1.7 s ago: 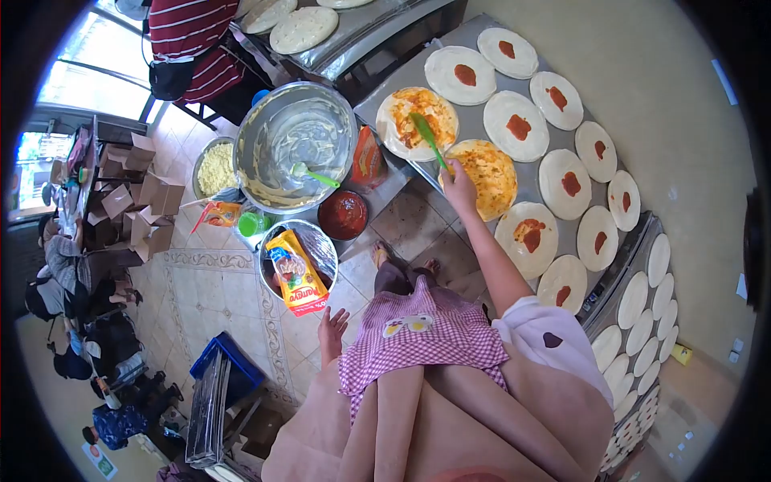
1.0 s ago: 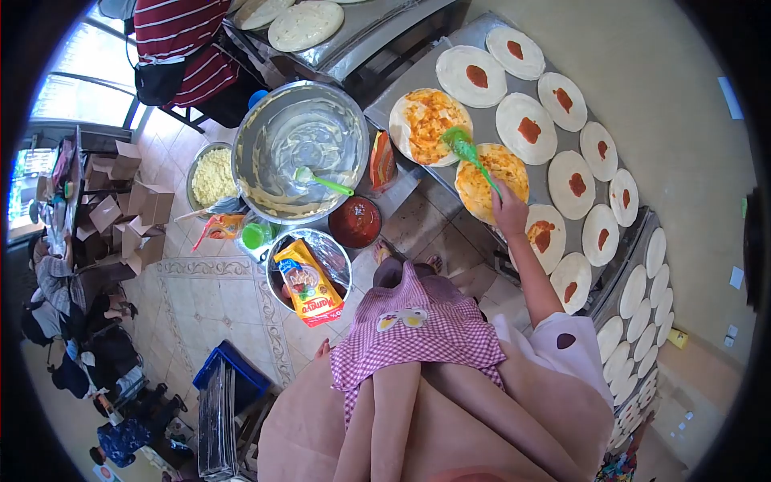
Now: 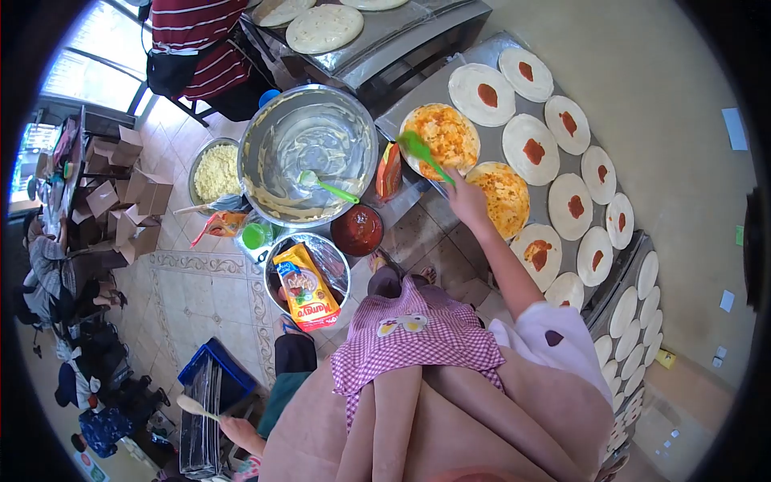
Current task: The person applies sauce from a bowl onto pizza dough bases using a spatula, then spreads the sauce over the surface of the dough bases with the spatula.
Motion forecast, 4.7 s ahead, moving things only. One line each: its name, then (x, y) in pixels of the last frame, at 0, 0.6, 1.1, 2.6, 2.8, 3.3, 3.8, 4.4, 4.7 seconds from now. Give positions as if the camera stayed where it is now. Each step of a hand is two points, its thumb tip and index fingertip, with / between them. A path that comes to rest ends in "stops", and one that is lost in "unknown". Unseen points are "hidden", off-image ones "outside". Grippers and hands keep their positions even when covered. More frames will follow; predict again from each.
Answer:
green spatula: (425, 157) (432, 139) (429, 174) (518, 162) (541, 148) (523, 140) (562, 177) (526, 175) (549, 147)
left hand: (239, 387)/(236, 383) (227, 309)/(224, 297) (294, 235)/(295, 235) (278, 290)/(281, 283) (288, 336)/(288, 331) (229, 294)/(228, 299) (228, 286)/(225, 280) (286, 366)/(284, 362) (259, 318)/(258, 323)
right hand: (448, 185)/(449, 171) (451, 167)/(451, 154) (453, 205)/(453, 193) (533, 193)/(535, 186) (542, 177)/(545, 171) (535, 165)/(538, 159) (566, 199)/(567, 194) (544, 202)/(547, 193) (556, 175)/(560, 165)

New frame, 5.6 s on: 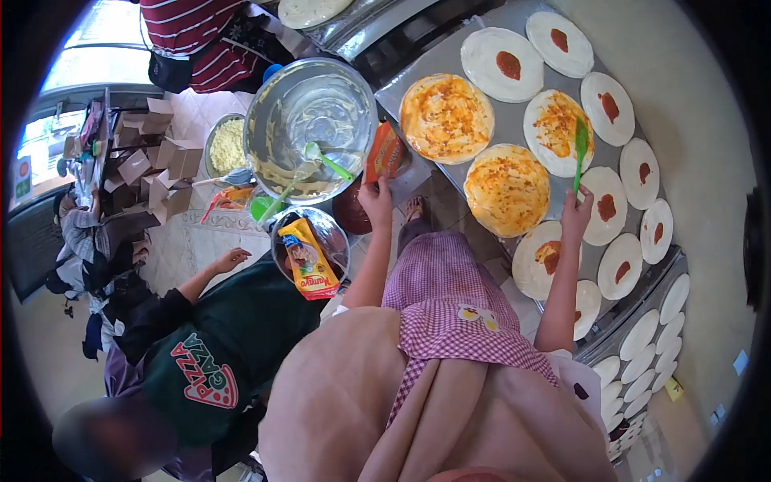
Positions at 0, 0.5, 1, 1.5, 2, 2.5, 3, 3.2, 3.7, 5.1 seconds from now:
green spatula: (581, 152) (568, 233) (556, 268) (551, 276) stops
orange sauce pouch: (383, 154) (398, 200) (423, 272) (377, 288) (415, 313) (383, 198) (352, 192) (336, 199) stops
black sauce bowl: (352, 210) (352, 210) (352, 210) (352, 210) (352, 210) (352, 210) (352, 210) (352, 210) (352, 210) (422, 228)
left hand: (382, 176)/(372, 164) (392, 220)/(398, 222) (414, 306)/(415, 305) (368, 315)/(370, 317) (386, 342)/(385, 330) (352, 250)/(347, 241) (323, 239)/(302, 232) (351, 302)/(326, 289) (384, 275)/(386, 270) (417, 239)/(414, 230)
right hand: (570, 189)/(578, 186) (561, 279)/(568, 274) (549, 317)/(558, 308) (460, 295)/(460, 284) (424, 311)/(424, 295) (468, 294)/(467, 281) (474, 298)/(477, 287) (459, 281)/(458, 274) (430, 275)/(429, 270) (432, 222)/(437, 219)

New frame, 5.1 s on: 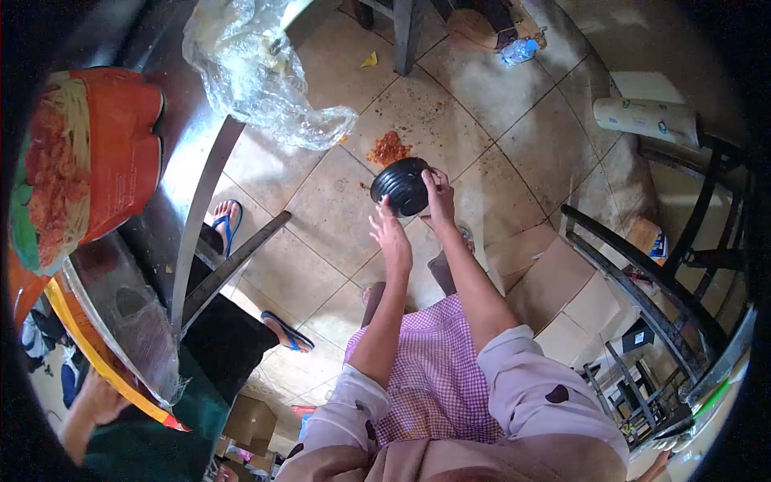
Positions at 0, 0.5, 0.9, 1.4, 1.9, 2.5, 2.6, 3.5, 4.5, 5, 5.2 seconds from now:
black sauce bowl: (402, 187) (342, 182) (342, 182) (321, 219) (449, 223) hidden hidden hidden hidden hidden hidden
left hand: (395, 214)/(385, 195) (394, 216)/(379, 202) (320, 240)/(297, 251) (308, 235)/(306, 235) (410, 247)/(412, 248) (298, 465)/(278, 423) (286, 463)/(270, 430) (158, 403)/(161, 371) outside/(320, 468) (242, 460)/(229, 438) (231, 449)/(215, 429)
right hand: (423, 172)/(432, 166) (416, 177)/(429, 163) (355, 211)/(359, 195) (365, 225)/(370, 212) (485, 263)/(504, 218) unknown

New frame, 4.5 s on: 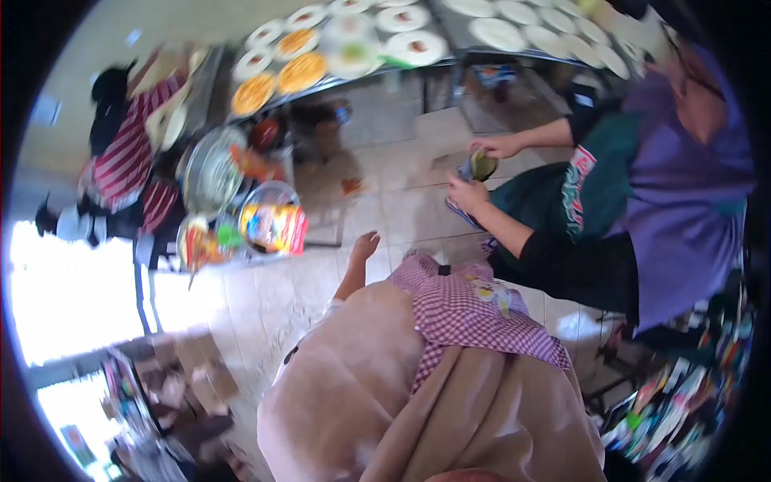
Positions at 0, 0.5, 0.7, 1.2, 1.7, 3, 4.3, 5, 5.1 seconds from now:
left hand: (379, 236)/(375, 230) (369, 316)/(356, 312) (371, 343)/(355, 341) (304, 330)/(297, 323) (281, 355)/(275, 353) (193, 345)/(201, 320) (219, 289)/(235, 283) (288, 317)/(301, 310) (290, 321)/(302, 313)
right hand: (472, 193)/(464, 188) (552, 296)/(549, 290) (547, 296)/(543, 292) (483, 301)/(482, 298) (434, 312)/(434, 310) (310, 298)/(320, 298) (325, 342)/(332, 334) (417, 355)/(422, 344) (418, 350)/(423, 339)

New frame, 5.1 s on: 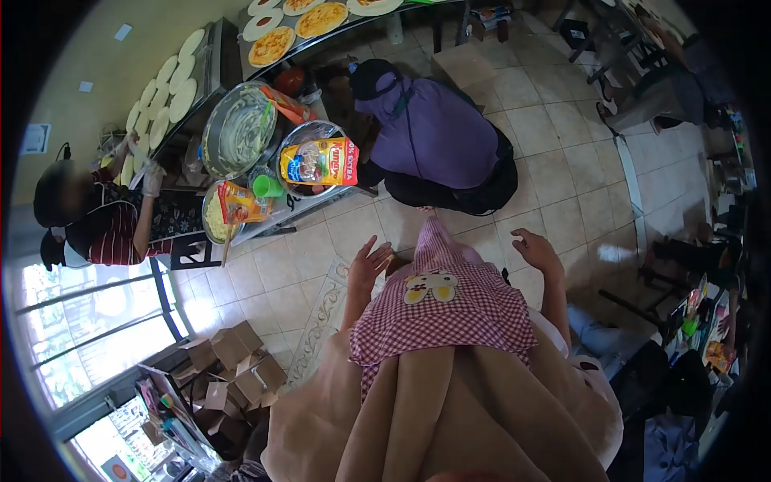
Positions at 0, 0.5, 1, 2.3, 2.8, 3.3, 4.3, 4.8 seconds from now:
orange sauce pouch: (288, 105) (288, 105) (288, 105) (288, 105) (289, 103) (302, 85) (309, 88) (310, 87)
left hand: (365, 246)/(376, 237) (324, 245)/(334, 235) (330, 243)/(340, 235) (262, 259)/(270, 249) (259, 164)/(271, 160) (269, 101)/(270, 97) (284, 93)/(307, 96) (287, 92)/(306, 96)
right hand: (515, 244)/(516, 234) (464, 236)/(465, 227) (465, 236)/(466, 227) (299, 137)/(304, 123) (280, 100)/(281, 94) (288, 72)/(296, 78) (273, 66)/(288, 67) (277, 66)/(289, 68)

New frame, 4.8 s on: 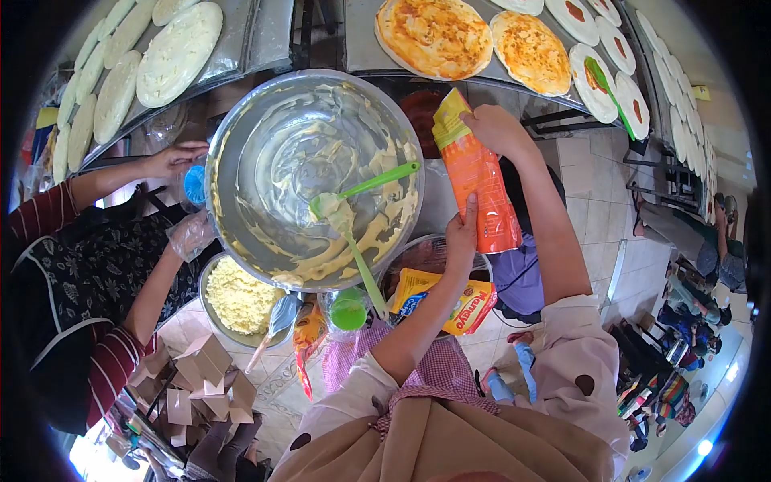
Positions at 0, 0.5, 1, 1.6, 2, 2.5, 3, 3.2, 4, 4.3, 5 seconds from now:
orange sauce pouch: (476, 172) (475, 174) (474, 176) (475, 174) (475, 171) (475, 172) (470, 171) (470, 172) (485, 181) (497, 160) (427, 345)
left hand: (469, 197)/(482, 208) (471, 196)/(478, 207) (472, 197)/(473, 205) (483, 194)/(478, 191) (481, 189)/(476, 188) (480, 191)/(477, 185) (474, 191)/(475, 188) (474, 190)/(475, 187) (472, 208)/(456, 197) (468, 213)/(434, 184) (384, 385)/(380, 362)
right hand: (466, 113)/(478, 130) (468, 115)/(480, 134) (472, 116)/(483, 133) (467, 113)/(482, 127) (469, 109)/(481, 123) (473, 111)/(482, 123) (466, 151)/(475, 115) (468, 149)/(475, 114) (514, 159)/(504, 147) (531, 173)/(524, 156) (489, 363)/(479, 337)

